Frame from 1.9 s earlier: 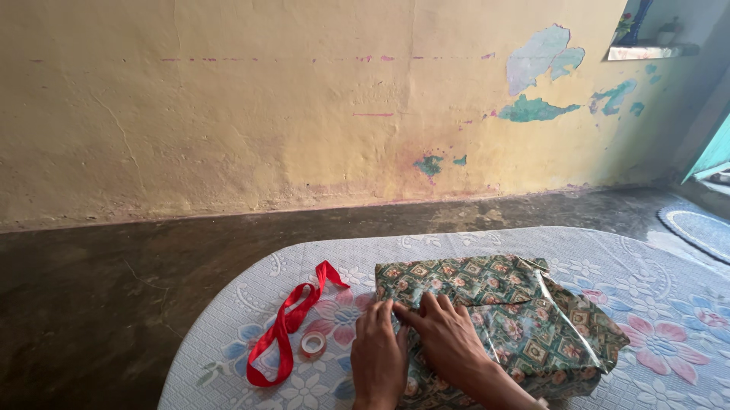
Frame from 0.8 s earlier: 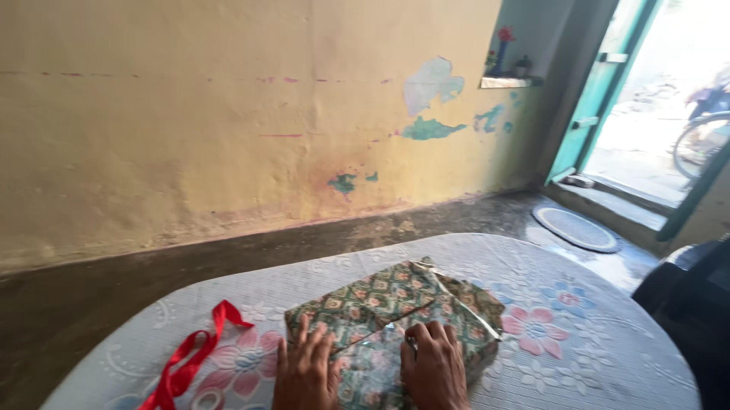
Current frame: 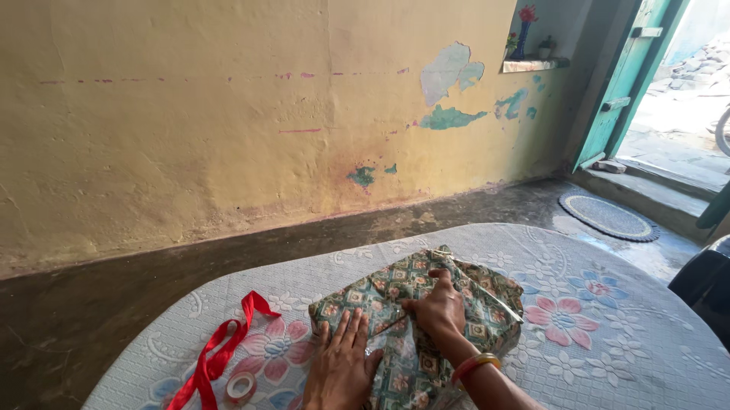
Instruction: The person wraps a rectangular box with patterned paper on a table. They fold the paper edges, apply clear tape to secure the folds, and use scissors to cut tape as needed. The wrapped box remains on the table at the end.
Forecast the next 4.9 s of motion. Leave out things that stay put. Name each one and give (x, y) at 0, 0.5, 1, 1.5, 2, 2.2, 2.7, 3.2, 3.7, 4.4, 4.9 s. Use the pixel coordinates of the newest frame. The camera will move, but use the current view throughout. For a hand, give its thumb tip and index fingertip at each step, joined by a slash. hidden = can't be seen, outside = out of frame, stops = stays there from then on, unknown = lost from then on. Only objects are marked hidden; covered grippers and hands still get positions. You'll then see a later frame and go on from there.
box wrapped in green patterned paper: (413, 325) (410, 315) (407, 310) (413, 319) (412, 324) (406, 310) (438, 250) (436, 251) (453, 225) (474, 234) (463, 246)
left hand: (383, 347)/(361, 315) (367, 324)/(347, 298) (376, 334)/(356, 303) (377, 328)/(356, 298) (339, 345)/(337, 345) (370, 306)/(370, 298) (428, 247)/(420, 237) (433, 258)/(387, 231) (460, 248)/(428, 175) (454, 258)/(428, 192) (440, 282)/(410, 212)
right hand: (402, 302)/(433, 276) (350, 324)/(353, 298) (402, 299)/(411, 274) (407, 316)/(400, 311) (502, 304)/(506, 301) (497, 298)/(496, 295) (493, 251)/(480, 237) (500, 277)/(482, 254) (479, 243)/(478, 213) (508, 178)/(507, 181) (492, 184)/(475, 183)

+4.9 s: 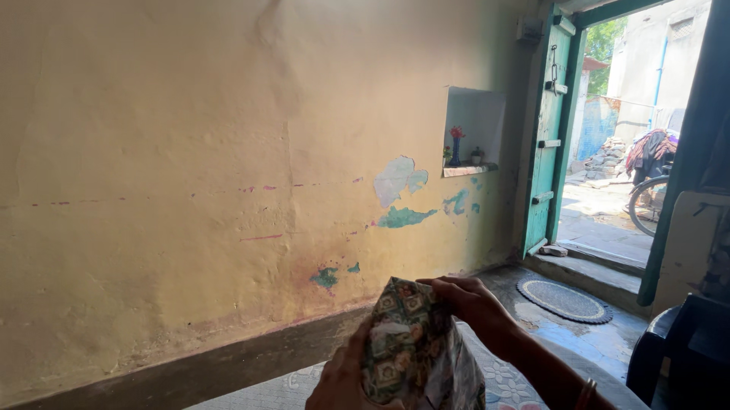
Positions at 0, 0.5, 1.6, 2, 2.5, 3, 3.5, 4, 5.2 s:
box wrapped in green patterned paper: (420, 351) (350, 371) (378, 348) (405, 356) (404, 366) (396, 371) (398, 339) (398, 333) (382, 344)
left hand: (400, 395)/(366, 319) (305, 372)/(253, 363) (342, 351)/(303, 321) (381, 318)/(336, 254) (427, 310)/(415, 293) (427, 310)/(423, 301) (390, 272)/(380, 267) (332, 274)/(336, 275) (375, 381)/(312, 336)
right hand: (437, 285)/(424, 283) (475, 374)/(485, 357) (446, 342)/(459, 308) (444, 301)/(433, 280) (456, 271)/(454, 269) (448, 265)/(446, 262) (433, 277)/(428, 265) (383, 315)/(383, 310) (323, 302)/(334, 294)

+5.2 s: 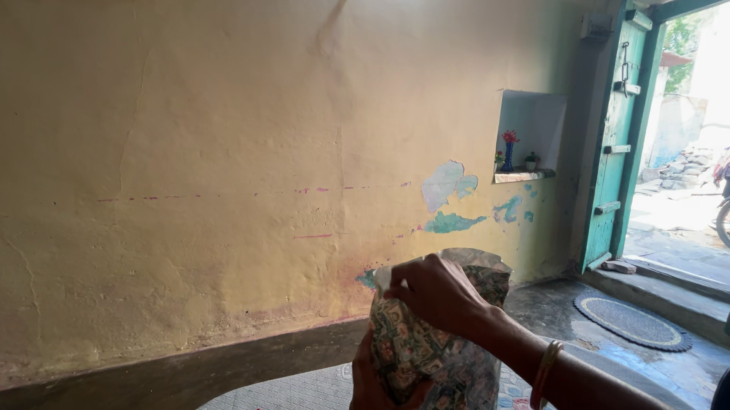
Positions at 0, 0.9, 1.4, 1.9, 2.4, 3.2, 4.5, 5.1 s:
box wrapped in green patterned paper: (436, 342) (445, 347) (446, 339) (449, 340) (442, 349) (444, 343) (457, 332) (445, 335)
left hand: (427, 377)/(368, 329) (401, 348)/(393, 343) (396, 340)/(388, 356) (386, 330)/(374, 331) (387, 323)/(371, 318) (384, 327)/(371, 331) (457, 298)/(460, 279) (439, 281)/(440, 275)
right hand: (384, 294)/(394, 289) (402, 319)/(399, 311) (404, 295)/(397, 297) (392, 319)/(370, 294) (388, 304)/(392, 302) (389, 300)/(386, 299) (466, 275)/(467, 266) (456, 314)/(446, 293)

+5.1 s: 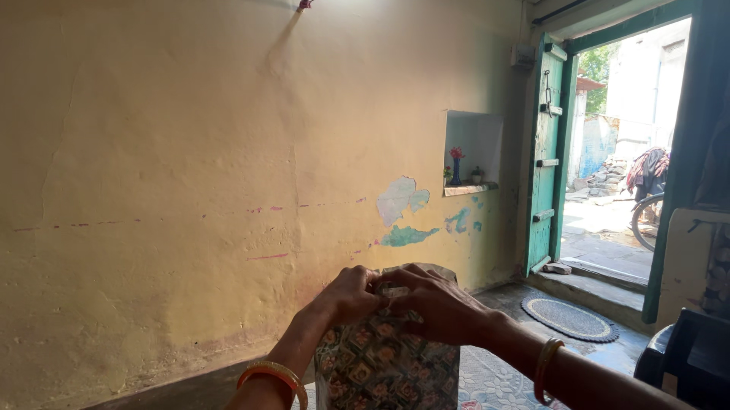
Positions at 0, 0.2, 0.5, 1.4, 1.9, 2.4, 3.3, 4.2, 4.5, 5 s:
box wrapped in green patterned paper: (386, 359) (387, 364) (390, 377) (390, 368) (384, 345) (374, 349) (387, 389) (394, 389) (376, 363) (380, 361)
left hand: (379, 302)/(381, 296) (386, 300)/(386, 294) (386, 312)/(377, 301) (392, 317)/(388, 294) (431, 317)/(422, 314) (434, 306)/(426, 305) (440, 284)/(420, 283) (436, 307)/(430, 294) (309, 311)/(295, 301) (320, 360)/(310, 348)
right hand: (393, 337)/(383, 316) (395, 320)/(397, 310) (394, 311)/(401, 288) (428, 307)/(426, 295) (433, 356)/(448, 324) (424, 348)/(432, 348) (430, 330)/(421, 320) (434, 339)/(434, 344) (459, 338)/(457, 335) (425, 353)/(435, 341)

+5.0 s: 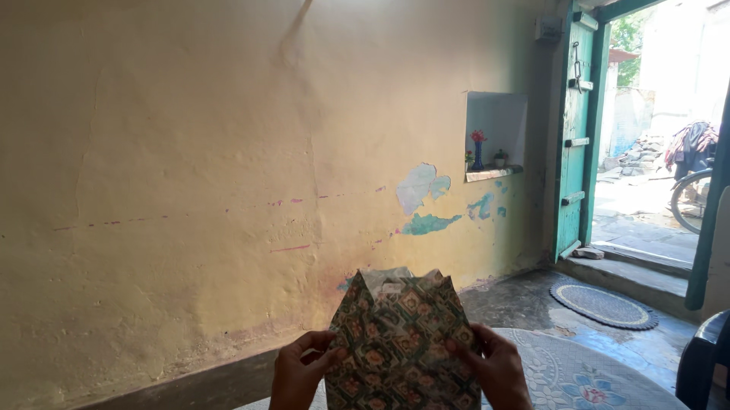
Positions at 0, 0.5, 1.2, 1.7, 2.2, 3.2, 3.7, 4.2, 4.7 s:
box wrapped in green patterned paper: (401, 351) (403, 355) (409, 356) (403, 369) (409, 380) (399, 374) (400, 369) stops
left hand: (341, 350)/(331, 337) (355, 339)/(336, 345) (359, 329)/(339, 326) (370, 354)/(357, 348) (348, 340)/(334, 326) (395, 315)/(412, 297) (393, 266)/(397, 259) (315, 356)/(315, 356) (368, 353)/(329, 331)
right hand: (448, 343)/(457, 331) (446, 347)/(464, 341) (435, 322)/(453, 329) (441, 360)/(444, 340) (479, 345)/(482, 343) (454, 371)/(439, 354) (444, 357)/(437, 351) (423, 332)/(439, 332) (419, 325)/(427, 304)

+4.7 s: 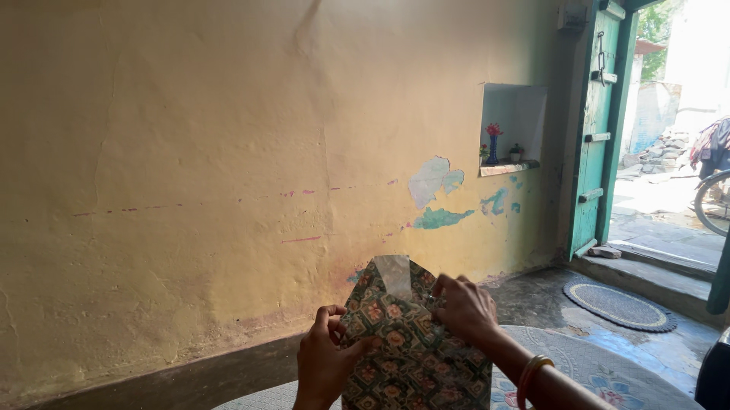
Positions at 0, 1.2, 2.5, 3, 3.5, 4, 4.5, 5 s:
box wrapped in green patterned paper: (413, 351) (410, 351) (408, 356) (416, 362) (416, 366) (413, 368) (409, 366) (409, 358)
left hand: (381, 337)/(343, 315) (351, 295)/(349, 298) (365, 331)/(347, 337) (392, 342)/(345, 300) (381, 323)/(333, 297) (398, 351)/(401, 315) (394, 319)/(398, 310) (384, 342)/(392, 341)
right hand: (431, 313)/(439, 293) (435, 323)/(422, 331) (417, 316)/(414, 302) (420, 335)/(394, 312) (418, 328)/(381, 301) (419, 336)/(393, 314) (415, 326)/(411, 303) (406, 317)/(400, 298)

